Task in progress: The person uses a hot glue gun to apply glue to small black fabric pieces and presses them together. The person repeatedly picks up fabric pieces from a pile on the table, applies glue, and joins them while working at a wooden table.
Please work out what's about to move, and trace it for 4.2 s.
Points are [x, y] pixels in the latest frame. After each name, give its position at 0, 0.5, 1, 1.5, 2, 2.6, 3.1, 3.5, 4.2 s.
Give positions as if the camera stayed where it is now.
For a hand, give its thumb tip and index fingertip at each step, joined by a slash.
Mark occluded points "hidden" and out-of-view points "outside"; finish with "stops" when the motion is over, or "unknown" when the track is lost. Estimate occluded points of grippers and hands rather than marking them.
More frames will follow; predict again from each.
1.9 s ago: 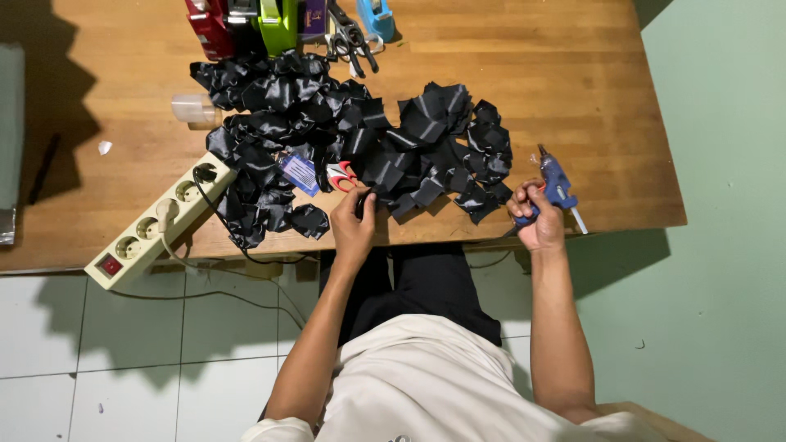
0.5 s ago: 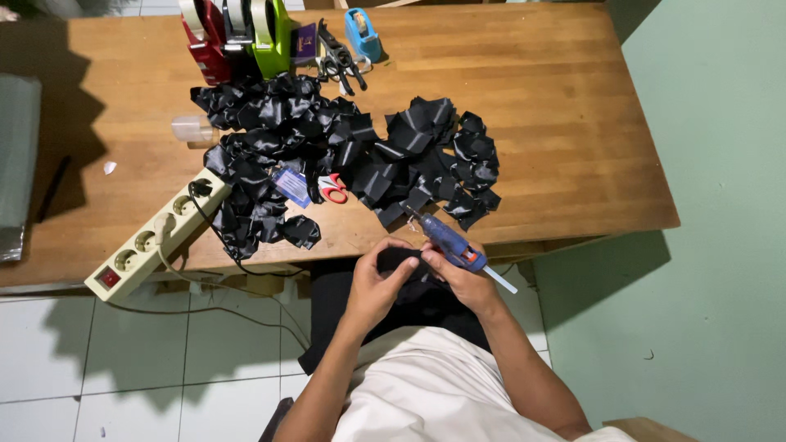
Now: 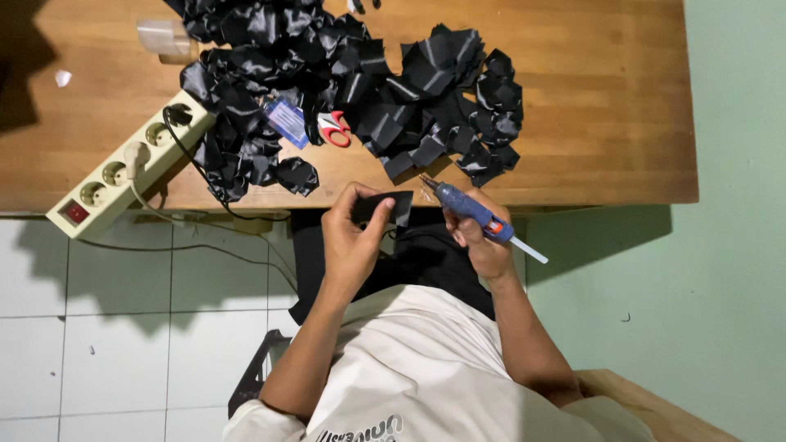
blue hot glue gun: [468, 209] [451, 213] [458, 198] [461, 207] [459, 218] [459, 204] [459, 203] [455, 222] [465, 201]
small black satin fabric piece: [387, 206] [386, 204] [404, 212] [414, 226] [408, 229] [409, 227] [413, 236] [393, 215] [401, 225]
left hand: [392, 199]/[385, 199] [383, 193]/[385, 189] [408, 200]/[404, 194] [408, 206]/[418, 213] [409, 203]/[421, 215] [420, 216]/[419, 218] [411, 214]/[414, 209] [379, 195]/[388, 186] [391, 201]/[398, 196]
right hand: [461, 213]/[447, 217] [446, 217]/[453, 227] [423, 216]/[428, 205] [428, 211]/[427, 201] [425, 212]/[419, 212] [426, 213]/[428, 210] [427, 205]/[432, 205] [444, 232]/[449, 225] [457, 205]/[447, 206]

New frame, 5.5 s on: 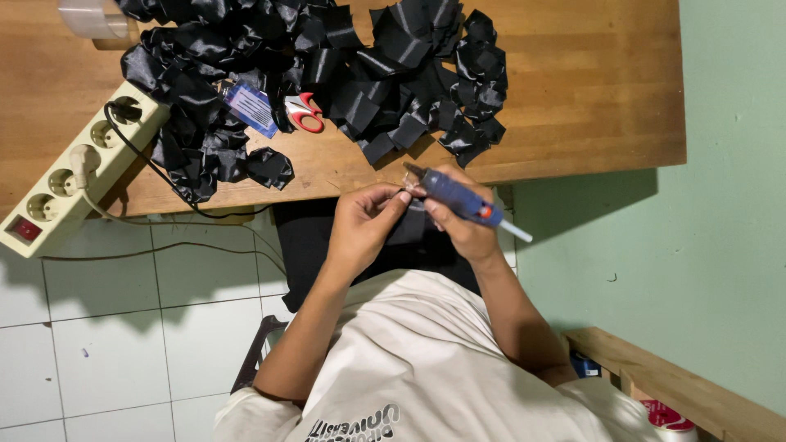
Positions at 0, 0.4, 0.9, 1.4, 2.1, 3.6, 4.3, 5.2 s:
blue hot glue gun: [457, 198] [451, 179] [443, 176] [460, 173] [473, 188] [466, 176] [460, 172] [473, 174]
small black satin fabric piece: [410, 221] [415, 216] [414, 222] [417, 204] [393, 151] [404, 162] [412, 178] [398, 165]
left hand: [409, 189]/[417, 192] [405, 195]/[408, 193] [413, 196]/[412, 198] [403, 184]/[399, 186] [377, 165]/[376, 173] [406, 180]/[410, 176] [416, 189]/[420, 188] [393, 178]/[391, 170]
right hand: [422, 198]/[420, 194] [414, 193]/[418, 181] [414, 195]/[418, 185] [422, 194]/[429, 167] [470, 195]/[449, 186] [428, 177]/[429, 173] [426, 175]/[433, 174] [462, 184]/[444, 172]

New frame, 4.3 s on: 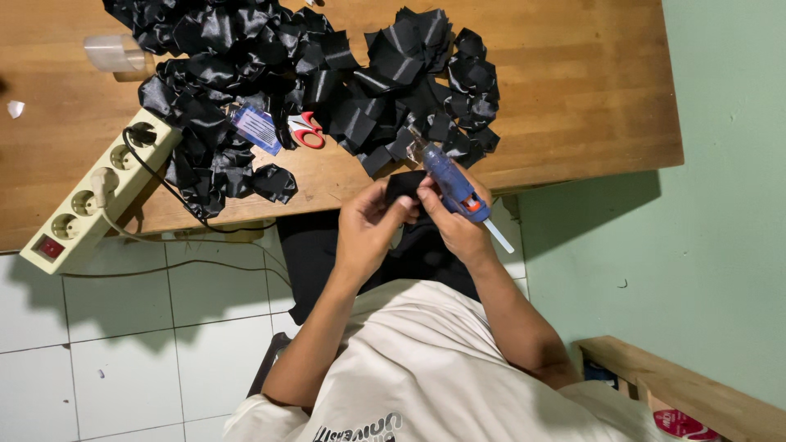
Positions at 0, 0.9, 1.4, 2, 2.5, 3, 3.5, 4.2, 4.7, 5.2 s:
blue hot glue gun: [451, 180] [463, 182] [443, 196] [459, 194] [452, 193] [453, 181] [452, 180] [447, 175] [465, 175] [462, 175]
small black satin fabric piece: [405, 188] [393, 177] [387, 176] [397, 176] [402, 183] [401, 187] [401, 190] [404, 180] [414, 191] [414, 198]
left hand: [409, 199]/[413, 197] [388, 189]/[386, 182] [371, 183]/[382, 172] [388, 187]/[391, 181] [406, 200]/[412, 189] [411, 199]/[408, 194] [408, 203]/[403, 201] [396, 194]/[388, 181] [381, 183]/[396, 188] [403, 196]/[400, 190]
right hand: [419, 185]/[425, 183] [453, 191]/[436, 181] [432, 203]/[449, 205] [416, 205]/[420, 192] [415, 187]/[425, 189] [422, 191]/[417, 175] [415, 192]/[418, 186] [410, 189]/[415, 182] [426, 189]/[430, 175] [427, 185]/[429, 169]

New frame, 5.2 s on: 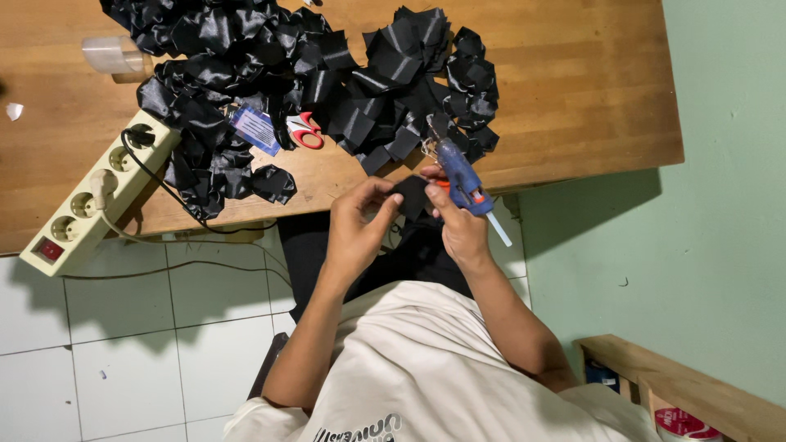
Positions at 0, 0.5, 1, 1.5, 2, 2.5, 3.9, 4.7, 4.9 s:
blue hot glue gun: [461, 174] [469, 151] [543, 109] [545, 112] [546, 116] [482, 172] [464, 186] [471, 199] [472, 203]
small black satin fabric piece: [413, 198] [418, 168] [463, 152] [463, 152] [463, 152] hidden hidden hidden hidden
small black satin fabric piece: hidden hidden hidden hidden [409, 172] [428, 198] [390, 185] [415, 215] [414, 218]
left hand: [401, 196]/[399, 190] [369, 176]/[375, 175] [373, 168]/[363, 188] [399, 147]/[402, 146] [372, 168]/[389, 168] [408, 202]/[413, 190] [390, 180]/[392, 171] [407, 188]/[414, 208] [408, 187]/[414, 206]
right hand: [426, 185]/[427, 169] [439, 164]/[444, 159] [532, 110]/[508, 107] [539, 115]/[511, 113] [534, 121]/[511, 115] [446, 191]/[450, 179] [449, 194]/[438, 187] [434, 199]/[432, 190] [435, 200]/[432, 193]

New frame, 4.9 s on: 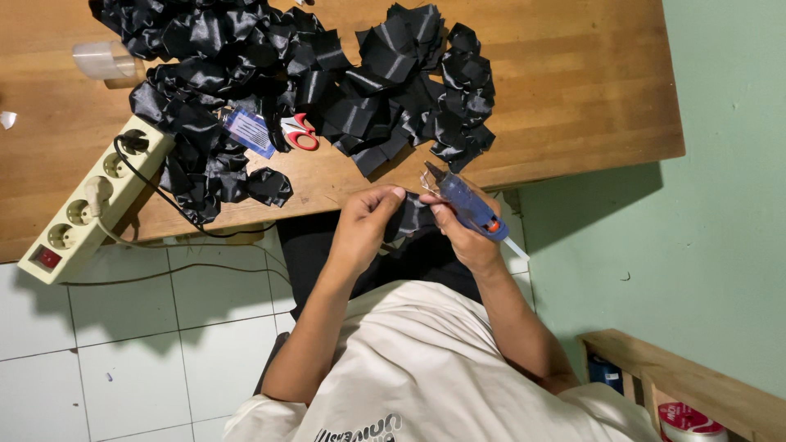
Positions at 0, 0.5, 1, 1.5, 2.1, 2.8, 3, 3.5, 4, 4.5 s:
blue hot glue gun: [468, 204] [468, 203] [468, 187] [461, 184] [454, 205] [473, 185] [466, 185] [462, 205] [458, 185] [463, 179]
small black satin fabric piece: [410, 220] [412, 218] [417, 215] [419, 225] [399, 195] [418, 218] [424, 224] [420, 226] [426, 221] [432, 220]
left hand: [403, 189]/[409, 208] [429, 202]/[424, 202] [417, 198]/[420, 200] [419, 198]/[423, 196] [379, 176]/[387, 170] [404, 193]/[413, 188] [408, 200]/[418, 198] [414, 188]/[424, 209] [417, 192]/[429, 193] [417, 201]/[421, 209]
right hand: [430, 202]/[427, 195] [436, 201]/[429, 193] [434, 192]/[434, 190] [429, 187]/[433, 187] [446, 211]/[455, 209] [438, 190]/[439, 177] [426, 188]/[428, 184] [424, 197]/[423, 198] [415, 199]/[423, 181] [428, 192]/[431, 186]

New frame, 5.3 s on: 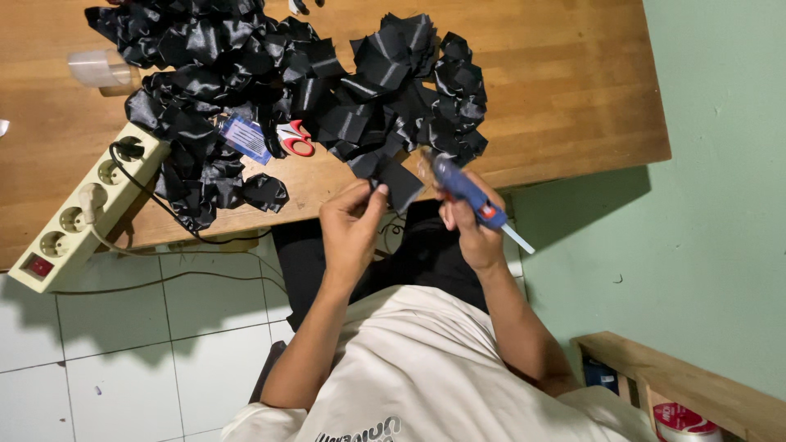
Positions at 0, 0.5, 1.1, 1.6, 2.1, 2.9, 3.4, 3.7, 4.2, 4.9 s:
blue hot glue gun: [465, 190] [441, 213] [469, 201] [463, 191] [462, 195] [454, 188] [459, 173] [464, 192] [443, 202] [459, 204]
small black satin fabric piece: [398, 184] [379, 170] [392, 174] [408, 188] [407, 186] [407, 191] [409, 185] [395, 182] [390, 179] [404, 179]
left hand: [380, 190]/[386, 205] [366, 179]/[378, 191] [386, 186]/[391, 185] [411, 200]/[416, 199] [411, 200]/[416, 200] [430, 209]/[420, 195] [418, 208]/[414, 204] [387, 193]/[385, 190] [373, 185]/[382, 173] [402, 194]/[404, 191]
right hand: [452, 197]/[436, 189] [431, 221]/[446, 221] [430, 204]/[436, 194] [430, 188]/[431, 189] [425, 194]/[430, 192] [424, 196]/[430, 194] [425, 188]/[432, 181] [450, 199]/[439, 188] [432, 210]/[448, 213] [421, 201]/[424, 197]

